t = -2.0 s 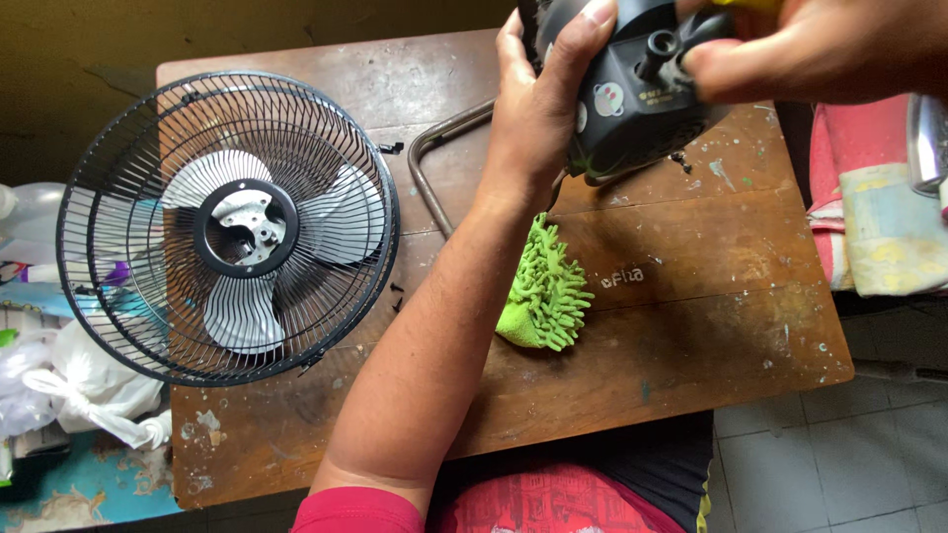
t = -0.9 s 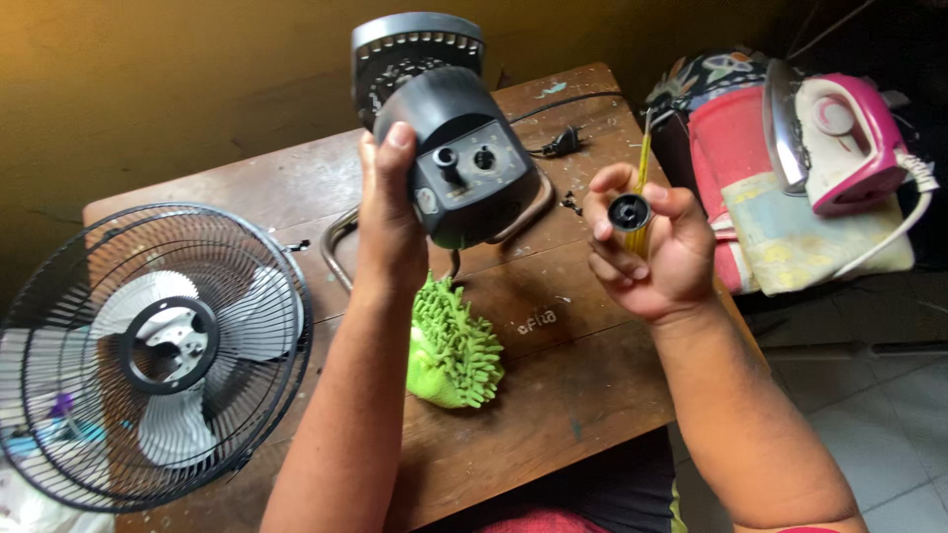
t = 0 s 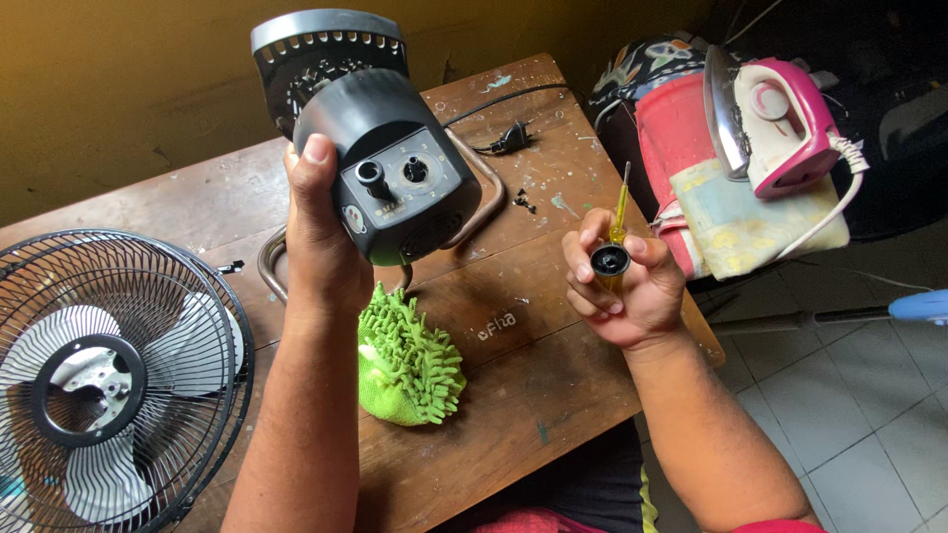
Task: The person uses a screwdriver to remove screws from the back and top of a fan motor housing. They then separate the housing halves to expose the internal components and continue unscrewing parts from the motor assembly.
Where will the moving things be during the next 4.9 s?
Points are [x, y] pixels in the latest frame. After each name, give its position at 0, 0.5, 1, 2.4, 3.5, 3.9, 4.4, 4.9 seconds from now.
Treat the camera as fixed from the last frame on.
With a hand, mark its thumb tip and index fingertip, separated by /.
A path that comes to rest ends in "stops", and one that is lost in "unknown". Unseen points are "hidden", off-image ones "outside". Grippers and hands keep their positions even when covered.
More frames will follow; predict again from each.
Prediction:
round black control knob: [609, 261] [610, 262] [602, 262] [541, 185] [581, 224] [590, 235] [557, 251] [542, 259]
yellow screwdriver: [618, 230] [621, 231] [614, 230] [578, 171] [618, 215] [634, 219] [610, 274] [591, 270]
left hand: [312, 144]/[337, 110] [315, 142]/[340, 115] [320, 143]/[347, 113] [329, 154]/[321, 113] [323, 151]/[327, 108] [319, 148]/[327, 111] [318, 148]/[334, 117] [316, 155]/[331, 124]
right hand: [640, 243]/[596, 242] [639, 245]/[605, 252] [631, 242]/[599, 253] [585, 187]/[551, 164] [613, 234]/[589, 206] [619, 245]/[598, 214] [555, 275]/[593, 221] [550, 281]/[555, 236]

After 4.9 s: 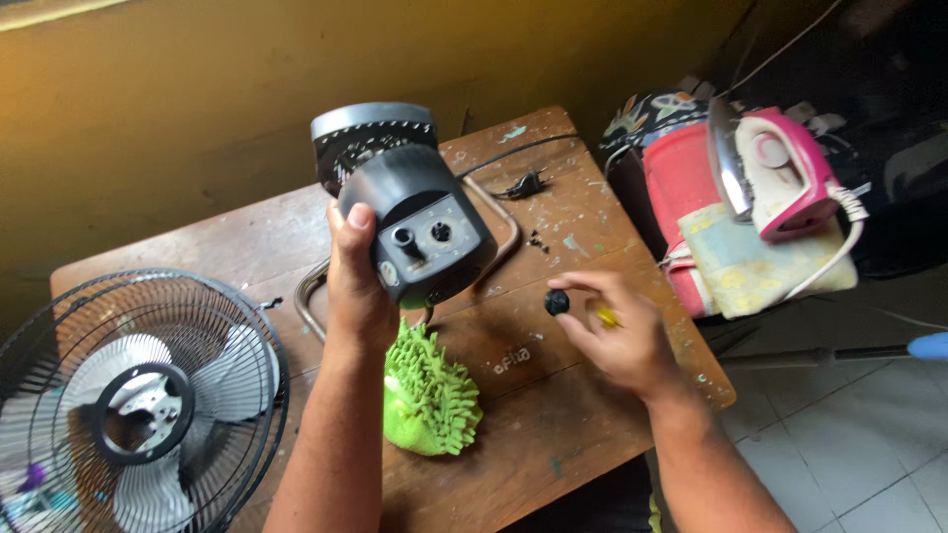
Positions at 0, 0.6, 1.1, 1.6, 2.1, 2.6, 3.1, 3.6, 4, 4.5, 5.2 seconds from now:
black fan motor housing on metal stand: [410, 215] [408, 218] [407, 216] [408, 216] [393, 209] [392, 213] [394, 211] [390, 203] [394, 201] stops
yellow screwdriver: [604, 314] [550, 306] [524, 338] [544, 333] stops
left hand: [358, 214]/[368, 179] [356, 214]/[364, 174] [353, 208]/[356, 172] [363, 210]/[354, 167] [372, 208]/[354, 165] [375, 208]/[360, 166] [376, 211]/[365, 171] [378, 209]/[366, 172] [381, 209]/[367, 171] [381, 209]/[368, 172] [392, 207]/[360, 169]
right hand: [565, 321]/[570, 280] [541, 317]/[540, 293] [530, 352]/[522, 328] [482, 258]/[512, 251] [394, 262]/[419, 224] [395, 241]/[432, 217] [395, 243]/[435, 218] [400, 242]/[426, 216] [404, 237]/[432, 216] [409, 238]/[436, 218] [438, 250]/[415, 223]

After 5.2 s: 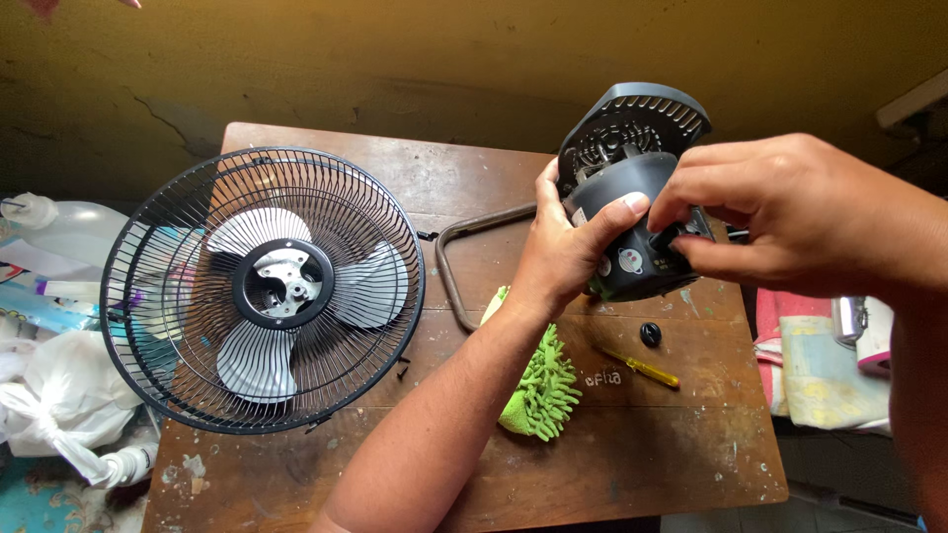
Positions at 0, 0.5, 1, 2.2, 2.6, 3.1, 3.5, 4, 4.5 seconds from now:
black fan motor housing on metal stand: [630, 200] [631, 200] [635, 205] [641, 215] [641, 217] [641, 217] [641, 217] [628, 212] [576, 204]
left hand: [640, 202]/[576, 155] [637, 206]/[573, 155] [642, 209]/[574, 155] [608, 191]/[572, 152] [547, 177]/[551, 187] [527, 183]/[495, 205] [567, 278]/[556, 261] [606, 273]/[605, 255] [565, 267]/[570, 255]
right hand: [675, 257]/[660, 224] [677, 250]/[671, 224] [694, 246]/[678, 232] [771, 219]/[767, 201] [726, 227]/[719, 222] [702, 260]/[699, 257] [691, 255]/[689, 254] [675, 272]/[673, 260] [649, 288]/[657, 263]

